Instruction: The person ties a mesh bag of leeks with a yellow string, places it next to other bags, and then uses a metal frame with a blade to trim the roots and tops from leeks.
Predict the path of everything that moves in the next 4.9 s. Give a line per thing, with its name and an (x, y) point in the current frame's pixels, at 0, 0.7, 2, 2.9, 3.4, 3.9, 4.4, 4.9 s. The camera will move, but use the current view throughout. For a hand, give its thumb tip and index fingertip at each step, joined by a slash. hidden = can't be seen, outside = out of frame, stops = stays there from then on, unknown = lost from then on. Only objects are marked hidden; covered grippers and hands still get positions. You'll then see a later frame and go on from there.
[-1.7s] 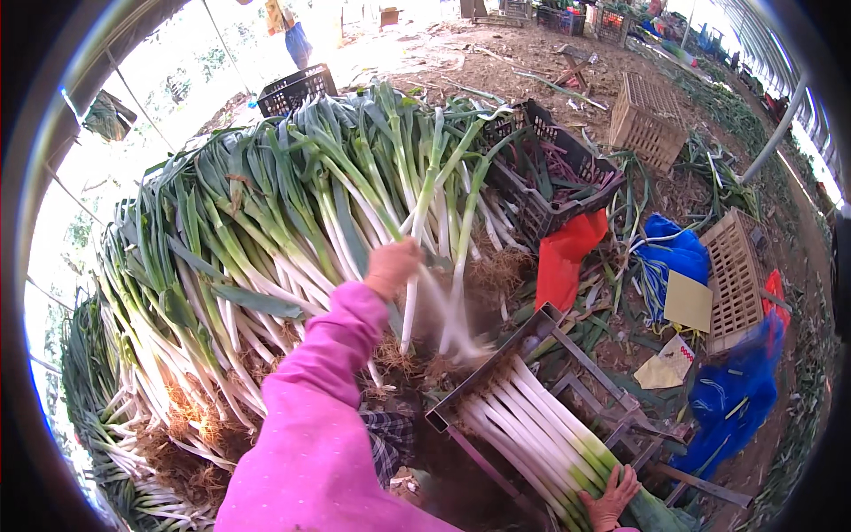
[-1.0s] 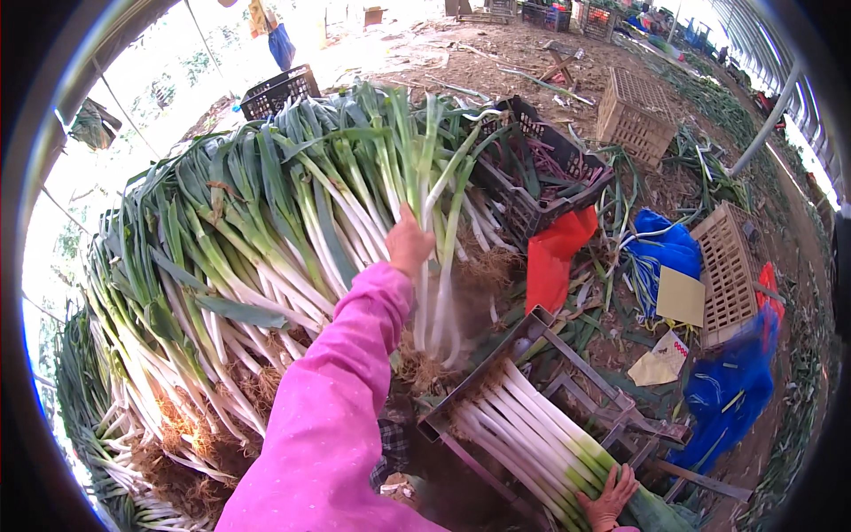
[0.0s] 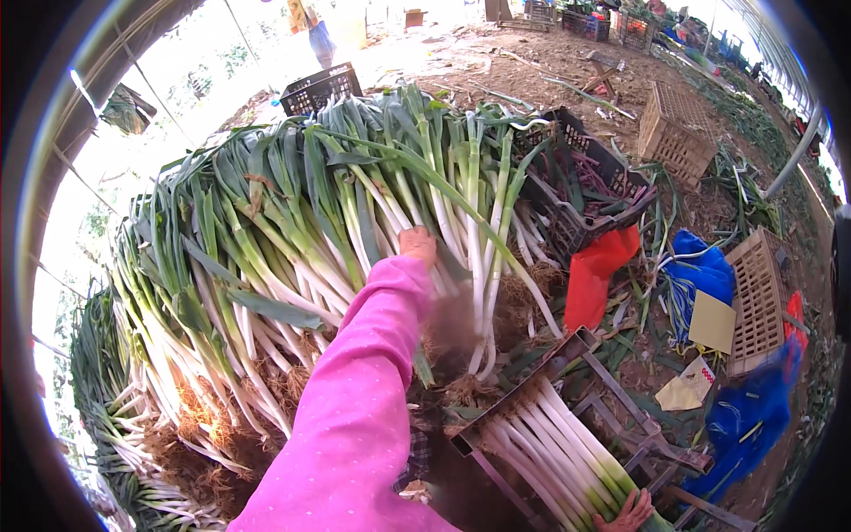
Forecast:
thick leek with fanned leaves: hidden (363, 243) (325, 303) (387, 244) (381, 283) (569, 415) (660, 473) (610, 455)
long green leek leaf: hidden hidden hidden hidden hidden (429, 178) hidden (708, 483)
left hand: (426, 245)/(428, 237) (373, 260)/(364, 259) (325, 281)/(327, 284) (403, 260)/(389, 261) (385, 288)/(393, 295) outside/(592, 524) (616, 467)/(637, 454) (590, 428)/(596, 419)
right hand: (602, 518)/(635, 492) (605, 517)/(641, 491) (595, 502)/(637, 476) (603, 517)/(639, 489) (605, 508)/(637, 484) (594, 501)/(635, 477) (589, 504)/(629, 479) (592, 508)/(626, 486)

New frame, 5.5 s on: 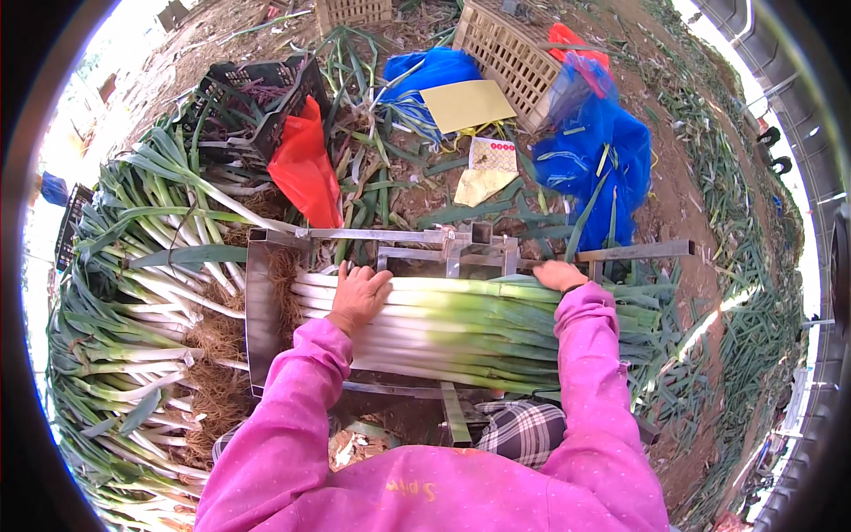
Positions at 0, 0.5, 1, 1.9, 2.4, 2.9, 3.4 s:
thick leek with fanned leaves: (465, 287) (465, 287) (465, 287) (418, 277) (423, 277) (418, 276) (416, 273)
long green leek leaf: (582, 223) (559, 228) hidden hidden hidden hidden hidden
left hand: (389, 283)/(388, 273) (389, 284)/(389, 273) (391, 281)/(391, 269) (286, 263)/(283, 262) (233, 247)/(234, 247) (298, 249)/(295, 249) (283, 303)/(283, 295)
right hand: (540, 265)/(542, 270) (586, 282)/(590, 281) (663, 314)/(665, 312) (480, 290)/(479, 272) (483, 288)/(484, 270) stops

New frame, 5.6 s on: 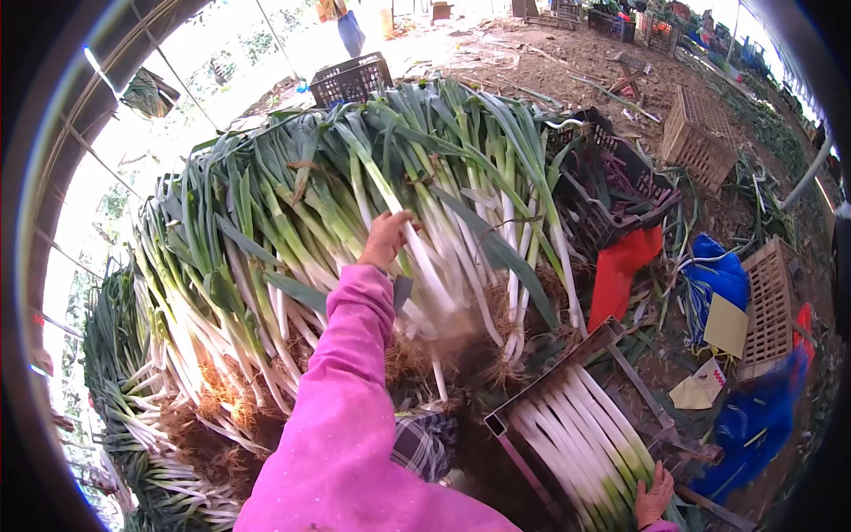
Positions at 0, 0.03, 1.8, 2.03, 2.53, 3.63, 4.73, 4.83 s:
long leek with pale green neck: (403, 222) (393, 214) (718, 471) hidden hidden (630, 432) hidden hidden
left hand: (404, 214)/(394, 215) (399, 198)/(395, 201) (710, 490)/(727, 476) unknown
right hand: (641, 483)/(660, 459) (641, 481)/(660, 457) (624, 467)/(645, 447) (624, 467)/(643, 448) (622, 466)/(640, 446) (651, 464)/(662, 450) (636, 477)/(661, 455) (635, 475)/(660, 453)

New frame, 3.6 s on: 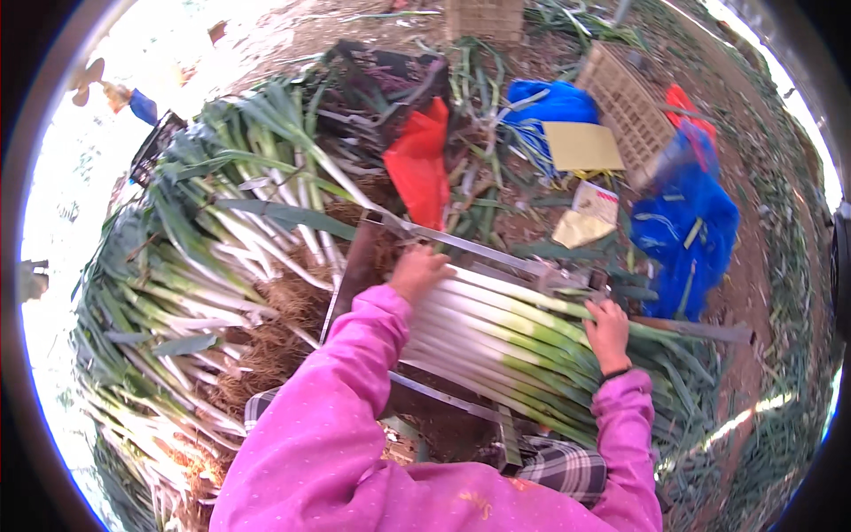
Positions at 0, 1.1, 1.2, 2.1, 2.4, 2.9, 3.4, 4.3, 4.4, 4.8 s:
slender leek with narrow leaves: hidden (231, 248) (233, 245) (242, 234) stops
thick leek with long green top: hidden (188, 252) (188, 252) (174, 267) (217, 229) (199, 241) (220, 433) (537, 341) (527, 344) (527, 309)
left hand: (447, 271)/(447, 262) (240, 248)/(237, 253) (211, 226)/(209, 231) (188, 265)/(171, 262) (232, 230)/(219, 226) (198, 227)/(200, 222) (289, 486)/(238, 358) (437, 283)/(441, 292) (382, 245)/(389, 252) (391, 270)/(407, 226)
right hand: (583, 320)/(587, 300) (571, 341)/(588, 306) (569, 340)/(586, 305) (562, 330)/(576, 295) (577, 340)/(593, 305) (568, 337)/(587, 295) (550, 328)/(567, 289) (550, 334)/(568, 296) (547, 332)/(566, 292) (551, 333)/(575, 294)

